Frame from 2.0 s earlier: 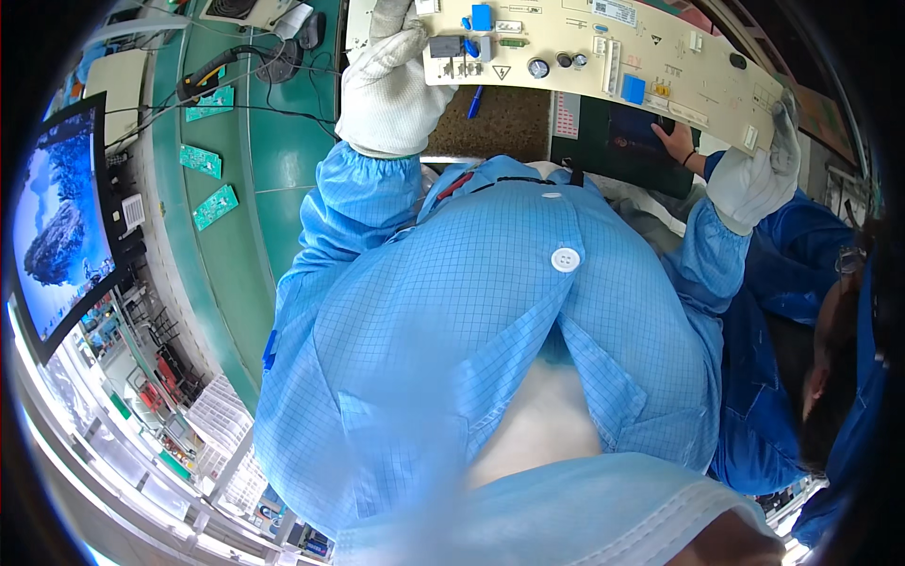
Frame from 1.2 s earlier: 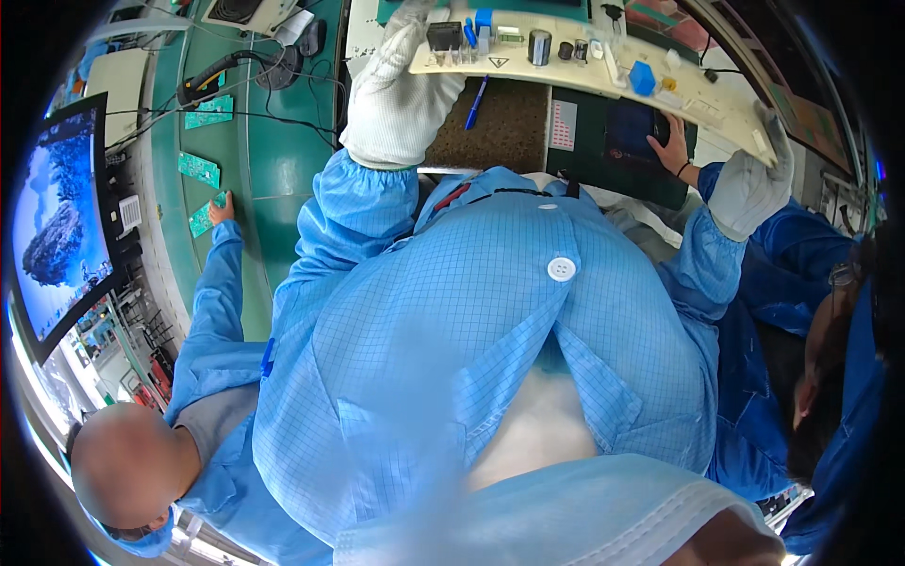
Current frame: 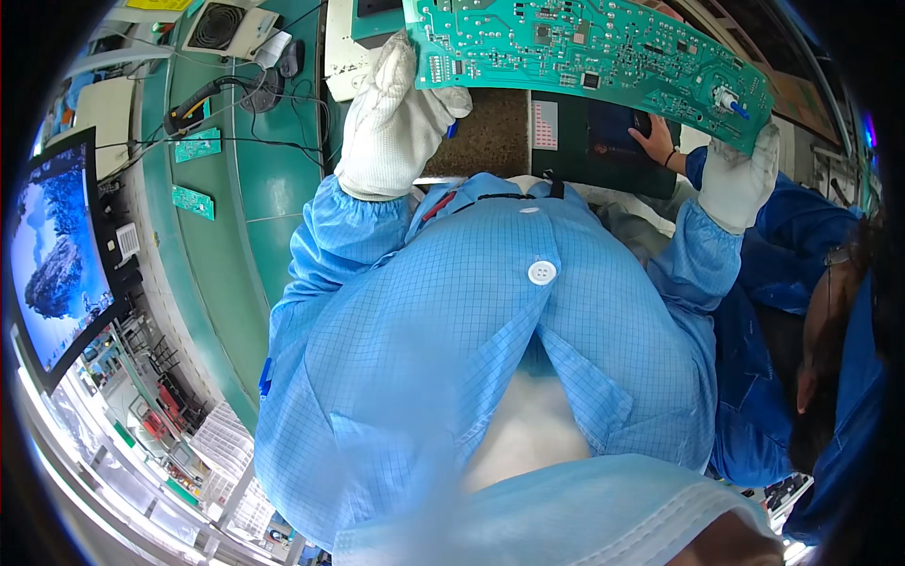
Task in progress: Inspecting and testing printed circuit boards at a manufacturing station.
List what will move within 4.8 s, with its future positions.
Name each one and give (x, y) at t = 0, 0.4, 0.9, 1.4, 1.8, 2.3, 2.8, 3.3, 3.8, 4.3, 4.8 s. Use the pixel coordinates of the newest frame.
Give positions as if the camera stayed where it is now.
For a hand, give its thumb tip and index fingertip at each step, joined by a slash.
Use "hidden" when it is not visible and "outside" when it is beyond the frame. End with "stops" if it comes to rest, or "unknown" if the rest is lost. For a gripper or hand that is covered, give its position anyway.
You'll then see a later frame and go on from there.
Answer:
long green and cream circuit board: (597, 50) (602, 60) (600, 66) (597, 69) (638, 108) (743, 120) (782, 171) (769, 176) (769, 182) (774, 161) hidden
left hand: (380, 52)/(426, 22) (396, 62)/(437, 35) (397, 57)/(432, 29) (415, 50)/(453, 35) (524, 74)/(542, 84) (640, 105)/(646, 103) (635, 149)/(654, 130) (630, 131)/(639, 133) (629, 133)/(639, 121) (625, 125)/(629, 120) (641, 144)/(643, 141)
right hand: (763, 130)/(751, 105) (777, 140)/(752, 107) (775, 138)/(756, 108) (757, 124)/(739, 92) (710, 135)/(698, 100) (677, 164)/(699, 148) (646, 147)/(678, 130) (633, 156)/(671, 136) (638, 159)/(668, 142) (627, 161)/(641, 141) (599, 176)/(597, 162)

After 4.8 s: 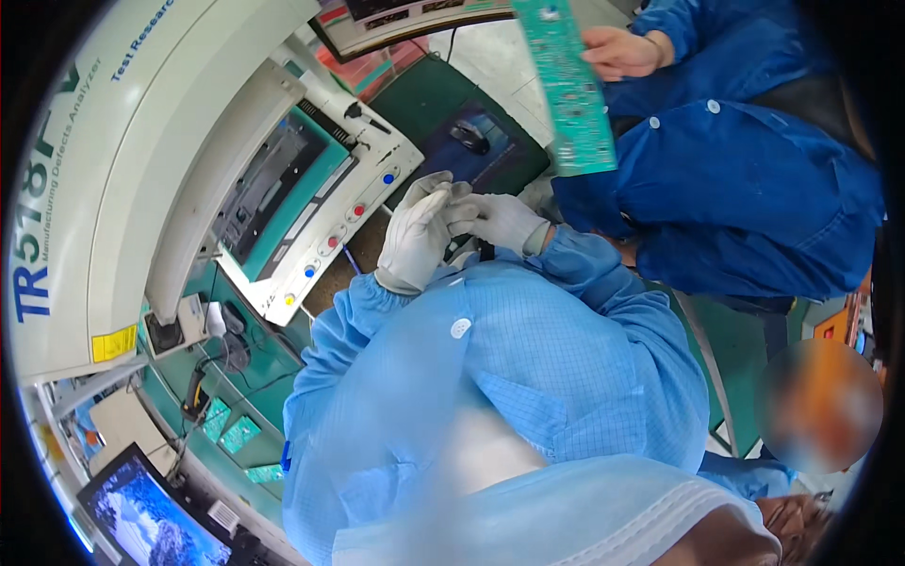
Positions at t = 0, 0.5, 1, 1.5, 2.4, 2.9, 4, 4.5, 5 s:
long green and cream circuit board: (563, 71) (563, 71) (563, 71) (563, 71) (756, 39) (690, 57) (431, 138) (372, 156) (377, 157)
left hand: (437, 189)/(448, 178) (429, 194)/(441, 184) (426, 217)/(431, 215) (453, 246)/(454, 247) (442, 235)/(446, 234) (416, 231)/(418, 224) (324, 221)/(336, 204) (285, 255)/(294, 228) (272, 265)/(282, 232)
right hand: (463, 224)/(456, 214) (457, 219)/(454, 206) (475, 212)/(477, 217) (595, 92)/(591, 71) (768, 72)/(777, 56) (648, 100)/(680, 78) (567, 82)/(514, 85) (517, 76)/(492, 68) (534, 76)/(495, 62)

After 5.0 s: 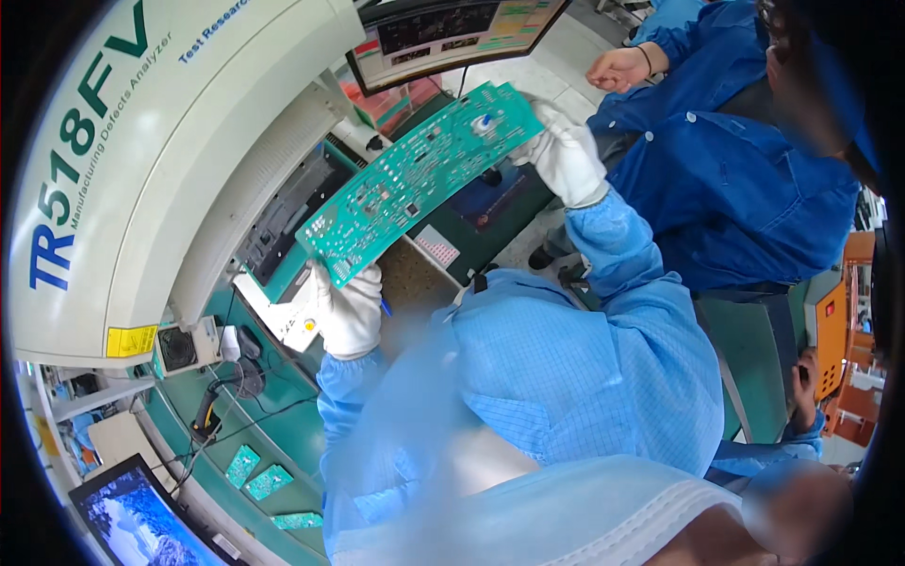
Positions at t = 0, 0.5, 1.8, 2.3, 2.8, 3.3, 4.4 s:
long green and cream circuit board: (417, 173) (402, 176) (386, 197) stops
left hand: (313, 269)/(323, 239) (290, 270)/(308, 234) (282, 292)/(290, 262) (282, 297)/(286, 267) (265, 309)/(283, 266) (257, 325)/(281, 269) (264, 317)/(283, 268)
right hand: (548, 104)/(514, 93) (577, 96)/(552, 84) (560, 81)/(528, 68) (558, 87)/(528, 67) (556, 84)/(521, 64) (549, 85)/(516, 72) (548, 86)/(520, 71)

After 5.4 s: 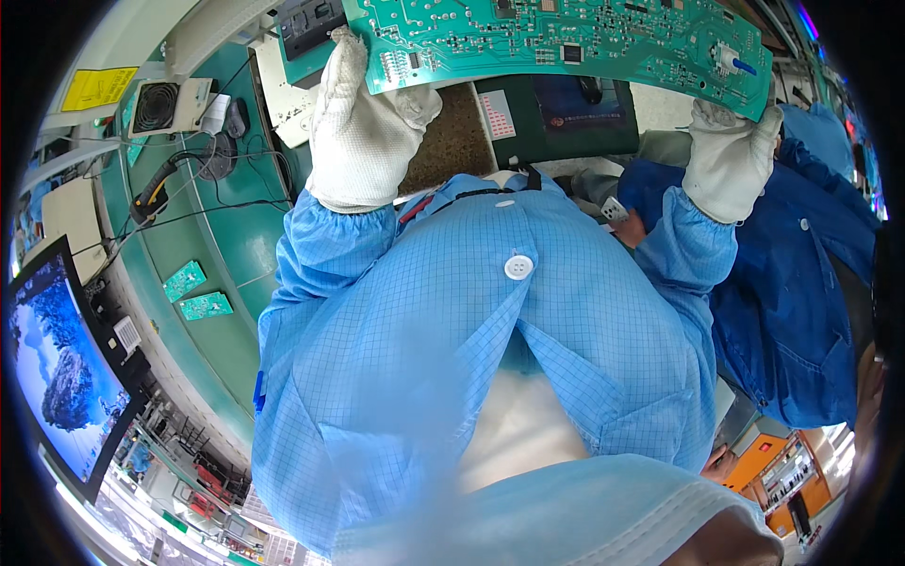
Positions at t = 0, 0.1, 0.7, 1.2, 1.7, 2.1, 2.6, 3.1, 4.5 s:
long green and cream circuit board: (563, 31) (565, 31) (567, 36) (581, 23) (592, 16) (609, 26) (624, 34) (631, 38) (652, 1)
left hand: (325, 51)/(371, 19) (341, 52)/(371, 33) (358, 36)/(404, 16) (365, 41)/(406, 13) (393, 58)/(436, 16) (390, 57)/(443, 20) (393, 57)/(445, 23) (391, 57)/(445, 26) (486, 61)/(509, 65)
right hand: (778, 122)/(759, 79) (782, 124)/(762, 79) (786, 127)/(766, 81) (731, 119)/(769, 114) (552, 118)/(584, 57) (561, 120)/(598, 65) (567, 121)/(607, 69) (574, 124)/(607, 86) (569, 118)/(571, 101)

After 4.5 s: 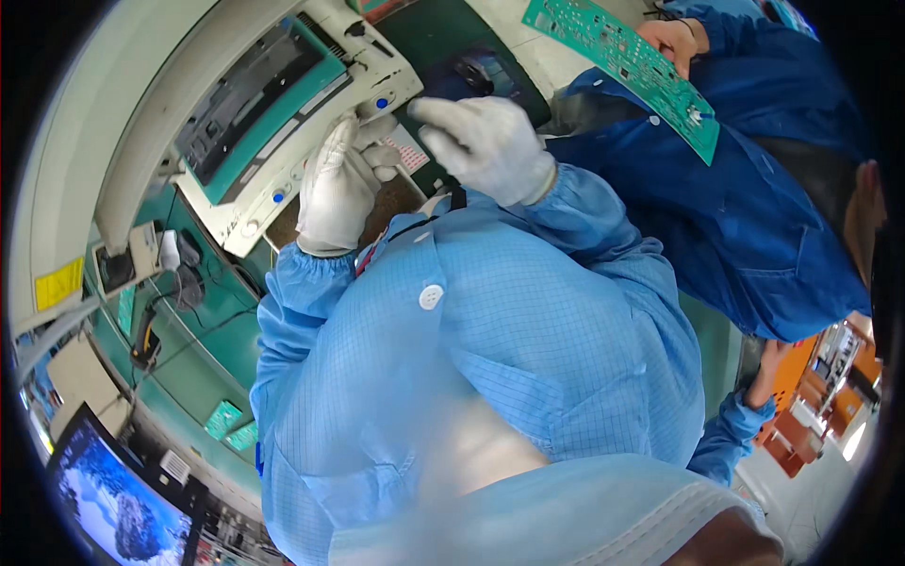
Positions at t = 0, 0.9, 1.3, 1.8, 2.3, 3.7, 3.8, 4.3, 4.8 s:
long green and cream circuit board: (629, 59) (629, 59) (629, 59) (629, 59) (629, 59) (629, 59) (629, 59) (629, 59) outside
left hand: (343, 127)/(370, 115) (366, 195)/(370, 200) (372, 202)/(375, 205) (370, 201)/(372, 204) (369, 202)/(369, 204) (372, 206)/(371, 211) (371, 206)/(370, 212) stops
right hand: (439, 139)/(430, 123) (465, 171)/(463, 164) (475, 167)/(472, 156) (475, 164)/(471, 154) outside (435, 73)/(429, 67) (444, 56)/(438, 50) (469, 28)/(455, 15) (465, 8)/outside

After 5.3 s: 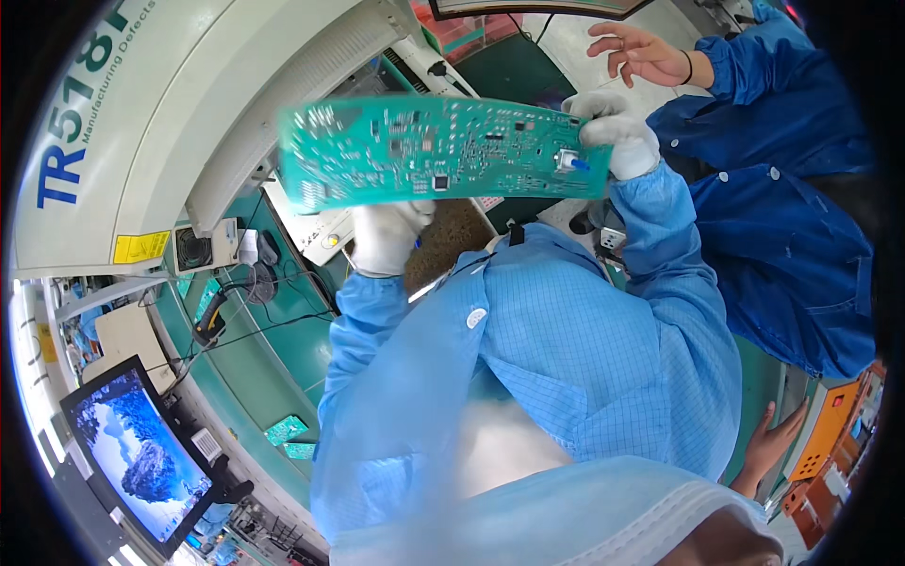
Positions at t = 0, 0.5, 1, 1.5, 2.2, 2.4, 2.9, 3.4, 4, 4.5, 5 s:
long green and cream circuit board: (452, 146) (446, 154) (423, 136) (418, 141) stops
left hand: (364, 177)/(408, 164) (303, 201)/(359, 171) (272, 229)/(329, 173) (271, 233)/(331, 174) (271, 229)/(318, 166) (266, 230)/(315, 166) (274, 225)/(328, 167) (268, 227)/(314, 165) (260, 233)/(315, 162) (261, 226)/(314, 163) (264, 223)/(315, 162)
right hand: (584, 128)/(570, 126) (579, 92)/(565, 65) (605, 93)/(622, 63) (600, 93)/(611, 64) (625, 79)/(633, 53) (626, 78)/(630, 49) (638, 74)/(620, 52) (644, 70)/(620, 54) (632, 63)/(609, 46) (641, 67)/(614, 49) (645, 69)/(618, 49)

